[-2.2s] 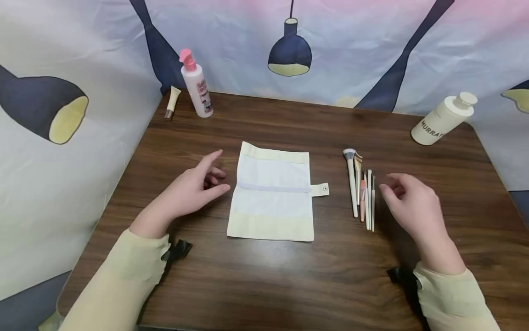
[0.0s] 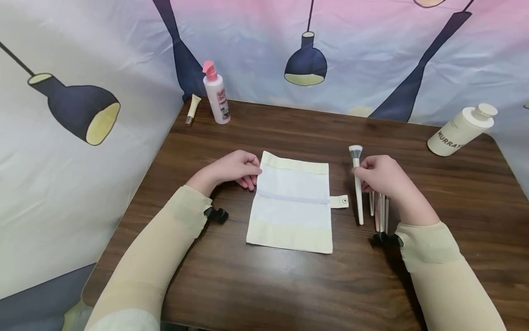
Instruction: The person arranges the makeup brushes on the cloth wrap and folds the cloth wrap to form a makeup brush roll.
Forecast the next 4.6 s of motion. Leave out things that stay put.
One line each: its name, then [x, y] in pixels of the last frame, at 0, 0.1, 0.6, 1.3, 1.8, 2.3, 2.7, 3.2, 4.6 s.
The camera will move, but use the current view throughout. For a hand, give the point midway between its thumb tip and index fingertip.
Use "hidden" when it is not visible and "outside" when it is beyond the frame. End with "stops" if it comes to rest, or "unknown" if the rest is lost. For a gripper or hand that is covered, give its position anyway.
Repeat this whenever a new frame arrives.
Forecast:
large white brush with gray bristles: [358, 185] [353, 183] [308, 163] [277, 160] [271, 180] [271, 188] stops
right hand: [351, 173] [345, 170] [305, 146] [275, 144] [266, 159] [265, 171] [265, 175] [299, 174] [357, 180]

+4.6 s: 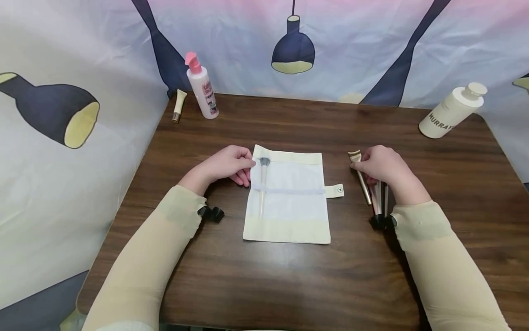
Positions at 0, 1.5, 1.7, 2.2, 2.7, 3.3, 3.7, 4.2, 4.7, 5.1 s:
gold flat brush: [361, 177] [290, 158] [284, 159] [279, 171] [277, 184] [278, 189] stops
right hand: [351, 169] [285, 147] [279, 146] [273, 157] [272, 167] [278, 172] [279, 175] [306, 163] [366, 179] [366, 190]

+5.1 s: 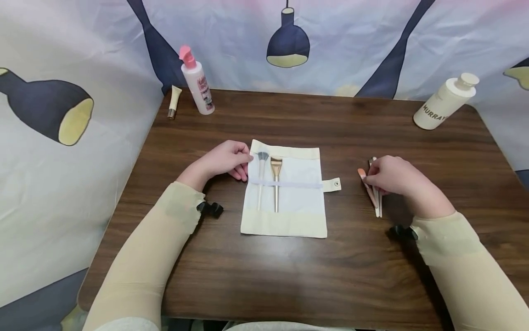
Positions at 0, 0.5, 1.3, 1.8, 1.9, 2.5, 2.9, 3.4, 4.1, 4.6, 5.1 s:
small pink brush: [369, 188] [366, 190] [337, 164] [299, 160] [296, 161] [290, 166] [288, 175] [288, 182] stops
right hand: [363, 182] [357, 184] [332, 159] [295, 153] [290, 153] [283, 160] [282, 166] [286, 175] [287, 176] [309, 158] [356, 166]

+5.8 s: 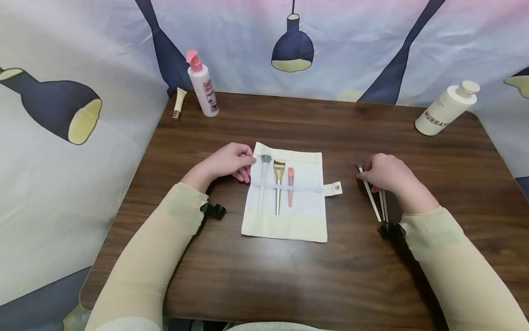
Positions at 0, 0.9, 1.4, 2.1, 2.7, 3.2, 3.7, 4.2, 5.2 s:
slim cream brush with brown bristles: [369, 193] [351, 176] [325, 165] [306, 159] [303, 168] [301, 183] stops
right hand: [356, 176] [346, 156] [318, 150] [304, 145] [298, 153] [299, 167] [298, 172] [299, 172] [349, 165]

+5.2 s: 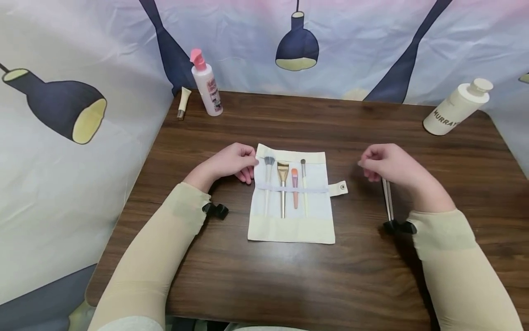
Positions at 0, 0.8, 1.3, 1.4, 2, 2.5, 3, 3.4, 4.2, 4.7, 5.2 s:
thin beige brush with dark tip: [390, 196] [390, 196] [394, 192] [392, 192] [393, 193] [393, 191] [388, 185] [362, 169] [315, 162] [314, 176] [314, 182]
right hand: [354, 165] [376, 177] [376, 174] [374, 176] [376, 168] [377, 176] [376, 170] [353, 152] [309, 146] [305, 156] [307, 166]

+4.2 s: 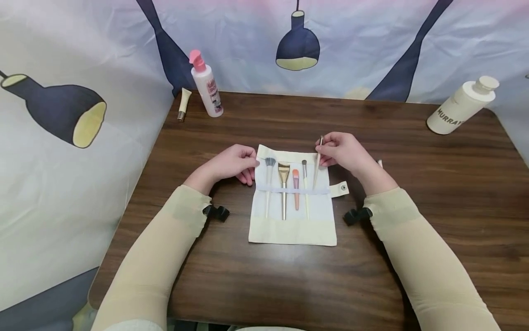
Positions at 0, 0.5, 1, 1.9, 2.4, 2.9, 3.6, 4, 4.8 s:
thin beige brush with dark tip: [317, 164] [315, 178] [316, 184] [316, 190] stops
slim all-white brush: [380, 164] [380, 164] [380, 164] [384, 179] [386, 188] [390, 187] [375, 180] [362, 174] [331, 158]
right hand: [310, 147] [307, 156] [309, 167] [316, 165] [377, 173] [377, 175] [365, 161] [355, 158] [328, 141]

